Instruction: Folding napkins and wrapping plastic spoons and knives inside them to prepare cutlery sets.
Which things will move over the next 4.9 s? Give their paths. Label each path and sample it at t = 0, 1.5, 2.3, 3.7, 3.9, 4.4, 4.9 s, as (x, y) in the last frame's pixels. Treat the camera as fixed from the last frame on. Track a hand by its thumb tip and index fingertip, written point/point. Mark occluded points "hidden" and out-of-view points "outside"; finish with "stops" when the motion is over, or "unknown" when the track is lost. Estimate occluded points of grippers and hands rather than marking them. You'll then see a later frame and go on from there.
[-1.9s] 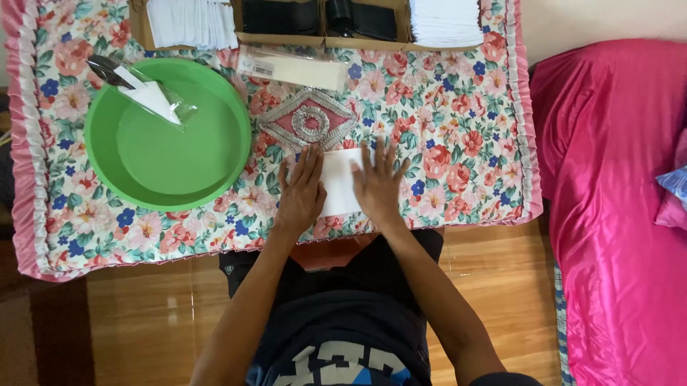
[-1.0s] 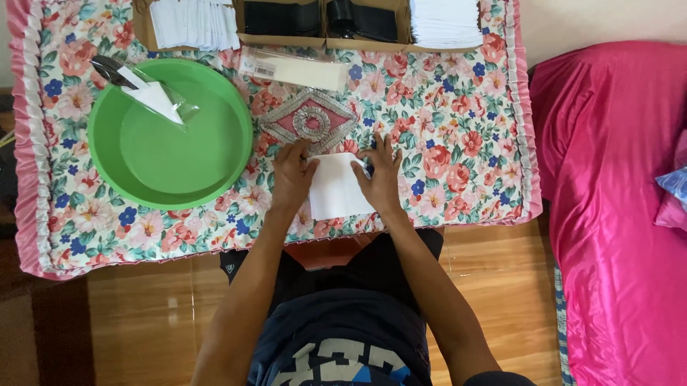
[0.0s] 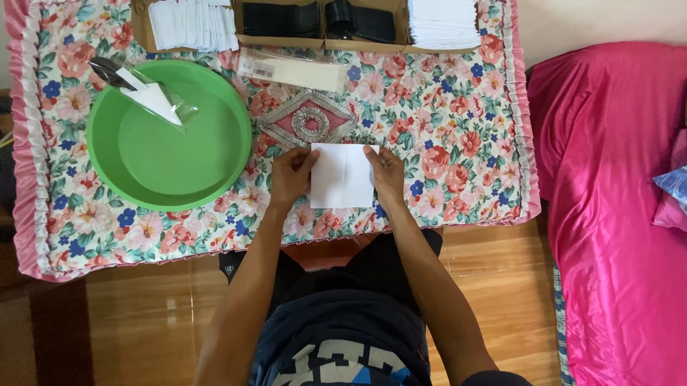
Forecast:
left hand: (319, 151)/(316, 154) (316, 148)/(322, 152) (311, 146)/(315, 153) (313, 149)/(310, 151) (310, 154)/(303, 147) (339, 186)/(338, 174) (309, 158)/(307, 147)
right hand: (369, 148)/(368, 160) (322, 151)/(320, 147) (350, 152)/(352, 152) (362, 150)/(361, 142) (351, 164)/(351, 148) (348, 168)/(349, 153) (366, 96)/(365, 90)

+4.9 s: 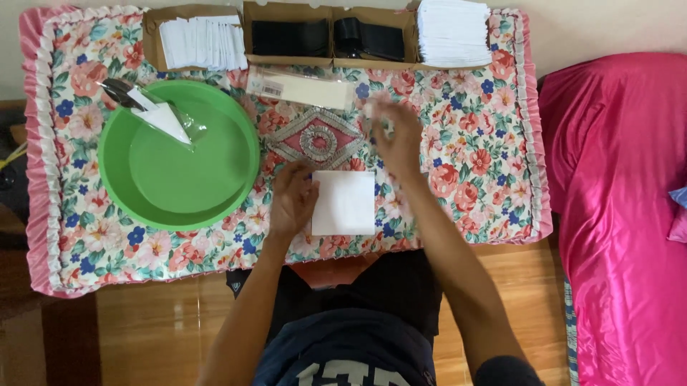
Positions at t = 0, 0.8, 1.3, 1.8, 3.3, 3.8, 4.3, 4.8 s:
black plastic spoon: hidden hidden hidden hidden (364, 147) (354, 120) (353, 133) (354, 132)
right hand: (374, 118)/(373, 111) (369, 59)/(366, 58) (381, 63)/(368, 59) (370, 50)/(366, 45) (363, 152)/(364, 142) (358, 125)/(354, 122) (358, 142)/(353, 133) (355, 179)/(358, 174)

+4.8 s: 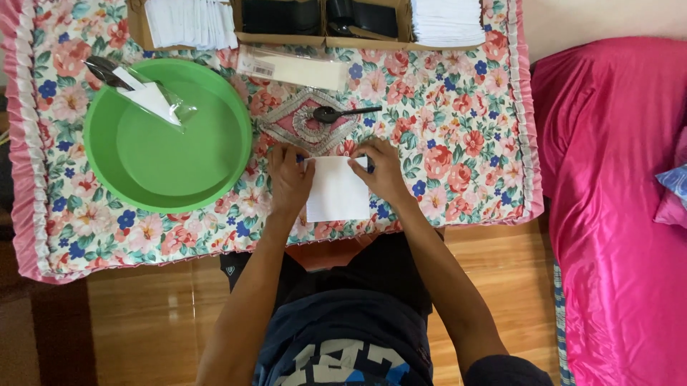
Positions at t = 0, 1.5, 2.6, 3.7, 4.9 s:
white paper napkin: (338, 189) (326, 177) stops
left hand: (310, 159)/(304, 157) (320, 205)/(325, 194) (320, 196)/(316, 190) (311, 185)/(310, 181) (318, 185)/(309, 177)
right hand: (348, 160)/(351, 154) (359, 186)/(356, 174) (352, 186)/(353, 188) (343, 169)/(348, 171) (343, 167)/(348, 171)

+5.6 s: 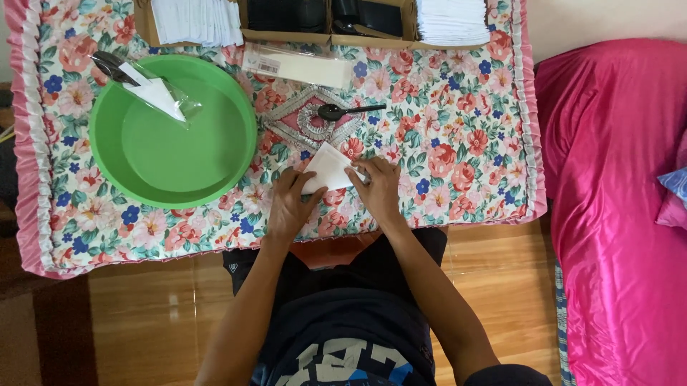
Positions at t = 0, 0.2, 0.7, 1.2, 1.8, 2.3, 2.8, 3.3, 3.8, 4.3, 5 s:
black plastic spoon: (351, 109) (351, 109) (351, 109) (351, 109) (351, 109) (351, 110) (353, 114) (324, 149) stops
left hand: (327, 186)/(314, 174) (327, 185)/(315, 175) (327, 185)/(314, 174) (313, 187)/(312, 176) (294, 195)/(312, 187) stops
right hand: (346, 169)/(352, 166) (338, 177)/(349, 156) (340, 182)/(354, 155) (367, 177)/(380, 153) (367, 176)/(379, 154) (374, 126)/(370, 113) (352, 137)/(352, 129) (327, 169)/(330, 163) stops

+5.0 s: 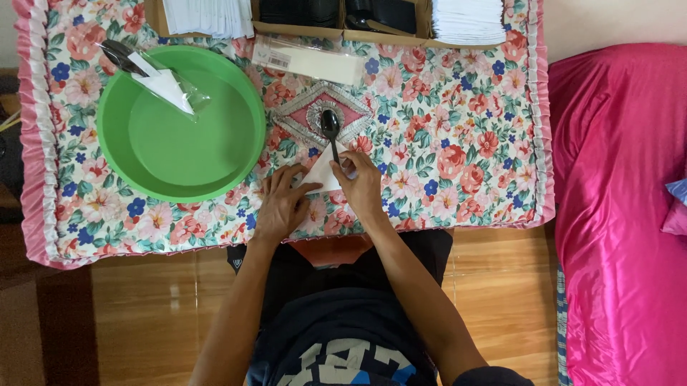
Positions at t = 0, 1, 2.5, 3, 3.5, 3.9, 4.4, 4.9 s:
black plastic fork: hidden hidden (385, 130) (349, 144) (337, 142) stops
right hand: (332, 163)/(339, 158) (327, 29)/(324, 24) (399, 135)/(396, 131) (353, 126)/(360, 116) (337, 118)/(338, 112) (335, 121)/(336, 112) stops

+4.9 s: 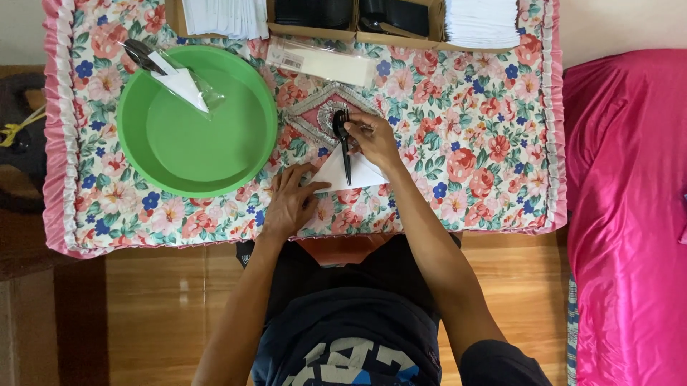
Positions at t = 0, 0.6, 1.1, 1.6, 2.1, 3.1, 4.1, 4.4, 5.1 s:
white paper napkin: (349, 172) (349, 172) (349, 172) (349, 172) (349, 172) (349, 172) (352, 185) stops
black plastic spoon: (343, 147) (345, 148) (345, 148) (345, 148) (346, 148) (349, 149) (354, 154) (342, 151) (353, 157)
left hand: (310, 194)/(329, 186) (312, 195)/(329, 187) (312, 194)/(329, 188) (310, 177)/(319, 161) (340, 161)/(332, 147) (343, 151)/(338, 135) (361, 154)/(352, 148) (347, 149)/(342, 147) (357, 156)/(351, 149)
right hand: (346, 124)/(347, 117) (344, 127)/(347, 117) (352, 120)/(354, 109) (353, 151)/(360, 151) (345, 151)/(354, 148) (350, 155)/(351, 149) (362, 171)/(361, 172) (362, 169)/(359, 172) (359, 167)/(353, 168)

